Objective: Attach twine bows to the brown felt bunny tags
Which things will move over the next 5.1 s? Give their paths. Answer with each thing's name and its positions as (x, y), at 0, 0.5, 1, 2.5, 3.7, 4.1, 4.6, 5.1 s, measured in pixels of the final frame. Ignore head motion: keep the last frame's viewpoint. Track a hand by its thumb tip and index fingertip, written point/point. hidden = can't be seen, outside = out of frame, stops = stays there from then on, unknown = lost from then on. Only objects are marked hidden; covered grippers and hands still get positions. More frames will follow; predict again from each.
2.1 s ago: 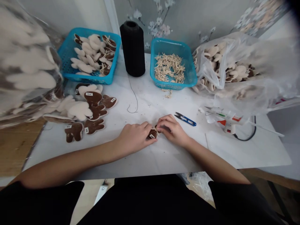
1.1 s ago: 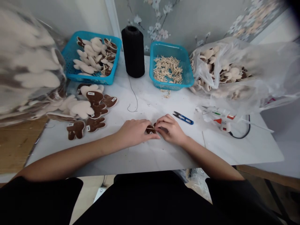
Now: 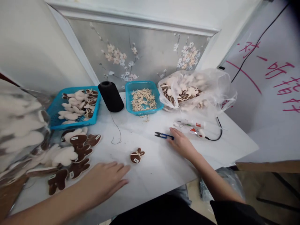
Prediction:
brown felt bunny tag with twine bow: (137, 156) (137, 154) (146, 147) (146, 136) (163, 126) (174, 126) hidden hidden
left hand: (123, 178)/(127, 170) (140, 158)/(140, 151) (148, 152)/(146, 145) (144, 136)/(144, 138) (166, 125)/(161, 122) (177, 124)/(172, 126) (198, 84)/(194, 81) (109, 145)/(107, 150)
right hand: (169, 140)/(170, 131) (186, 156)/(189, 147) (202, 162)/(219, 154) (148, 135)/(145, 132) (166, 132)/(164, 127) (179, 131)/(177, 125) (160, 158)/(162, 141) (153, 167)/(157, 174)

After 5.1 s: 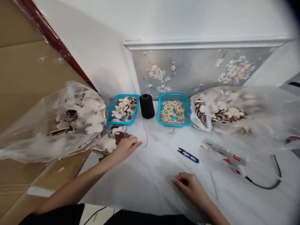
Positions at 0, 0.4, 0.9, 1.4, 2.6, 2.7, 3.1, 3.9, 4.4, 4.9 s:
brown felt bunny tag: (127, 145) (127, 149) (155, 161) (154, 160) (156, 152) (156, 143) (139, 133) (136, 159) (136, 155) (138, 156)
black thread strand: (146, 133) (146, 133) (146, 133) (146, 133) (147, 133) (145, 136) (150, 143) (141, 142) (146, 142) (146, 143)
left hand: (141, 144)/(139, 147) (133, 151)/(136, 142) (153, 167)/(156, 162) (152, 167)/(156, 162) (147, 126)/(146, 127) (142, 127)/(143, 128) (142, 150)/(147, 147) (136, 153)/(140, 151) (142, 163)/(143, 165) (142, 148)/(143, 150)
right hand: (173, 178)/(176, 187) (148, 167)/(146, 160) (162, 165)/(156, 162) (159, 167)/(156, 164) (163, 156)/(162, 159) (163, 148)/(162, 150) (147, 135)/(147, 137) (144, 156)/(141, 160) (144, 155)/(144, 157) (145, 157)/(146, 157)

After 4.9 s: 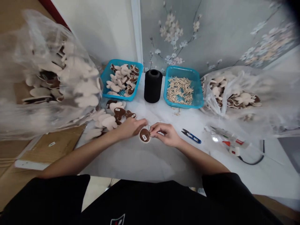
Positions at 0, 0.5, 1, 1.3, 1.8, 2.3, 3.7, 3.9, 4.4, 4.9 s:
brown felt bunny tag: (145, 135) (145, 137) (151, 132) (152, 134) (154, 134) (154, 135) (151, 130) (150, 127) (171, 110) (183, 119)
left hand: (144, 127)/(145, 128) (146, 127)/(146, 131) (152, 139)/(151, 140) (154, 137)/(153, 142) (154, 130)/(153, 130) (152, 127)/(147, 131) (155, 126)/(144, 126) (151, 119)/(144, 113) (174, 111)/(170, 115) (186, 116)/(180, 123)
right hand: (152, 136)/(152, 136) (153, 137)/(152, 138) (156, 135)/(153, 134) (155, 138)/(154, 139) (160, 134)/(159, 135) (158, 134)/(158, 135) (155, 128)/(155, 130) (153, 126)/(154, 129) (176, 119)/(173, 121) (197, 113)/(188, 115)

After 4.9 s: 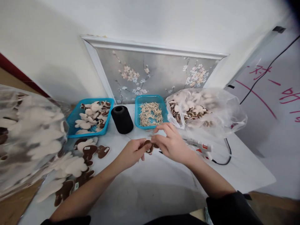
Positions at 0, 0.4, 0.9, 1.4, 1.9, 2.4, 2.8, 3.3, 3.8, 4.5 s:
brown felt bunny tag: (150, 147) (151, 150) (150, 152) (147, 164) (148, 167) (148, 167) (147, 169) (147, 170) stops
blue thread snips: (175, 155) (175, 155) (175, 155) (175, 155) (170, 153) (166, 155) (158, 162) (157, 165) (159, 165) (156, 170)
left hand: (152, 143)/(151, 151) (149, 148)/(149, 153) (152, 151)/(149, 160) (143, 164)/(151, 163) (146, 173)/(149, 167) (146, 169)/(148, 168) stops
right hand: (157, 140)/(152, 143) (157, 143)/(154, 145) (154, 146)/(152, 148) (157, 158)/(155, 159) (168, 157)/(170, 153) (164, 159)/(163, 155) (155, 167)/(153, 162) (154, 169)/(150, 166) (156, 169)/(153, 166) (154, 174)/(151, 171)

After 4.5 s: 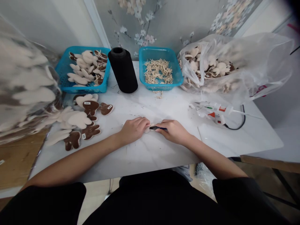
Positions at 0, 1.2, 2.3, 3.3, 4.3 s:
brown felt bunny tag: (148, 129) (151, 128) (160, 113) (158, 117) (159, 120)
blue thread snips: (158, 128) (177, 116) (184, 118) stops
left hand: (148, 124)/(148, 125) (144, 132)/(149, 128) (158, 116)/(156, 118) (156, 113)/(156, 115) (160, 115)/(151, 123)
right hand: (157, 130)/(153, 128) (177, 118)/(174, 112) (160, 116)/(161, 117) (160, 116)/(159, 120) (159, 118)/(156, 119)

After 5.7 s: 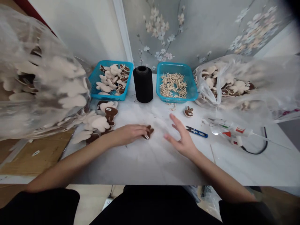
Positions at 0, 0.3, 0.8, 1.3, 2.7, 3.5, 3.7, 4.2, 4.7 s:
brown felt bunny tag: (148, 132) (145, 143) (146, 142) (152, 140) (152, 138) (153, 139) (153, 140) (154, 140) (153, 136)
brown felt bunny tag: (107, 134) (107, 134) (107, 134) (114, 135) stops
black thread strand: hidden hidden hidden hidden (135, 100) (148, 114) (141, 115) (152, 102) (142, 124)
left hand: (141, 134)/(147, 136) (136, 161)/(146, 143) (95, 172)/(107, 153) (121, 159)/(127, 153) (137, 99)/(138, 94) (145, 121)/(147, 124) (140, 110)/(141, 116) (153, 98)/(152, 103) (140, 127)/(141, 129)
right hand: (165, 137)/(170, 116) (150, 147)/(144, 137) (153, 145)/(148, 139) (157, 143)/(153, 140) (156, 139)/(154, 143) (157, 141)/(154, 143) (157, 141)/(154, 143) (158, 141)/(156, 144) (159, 137)/(159, 140)

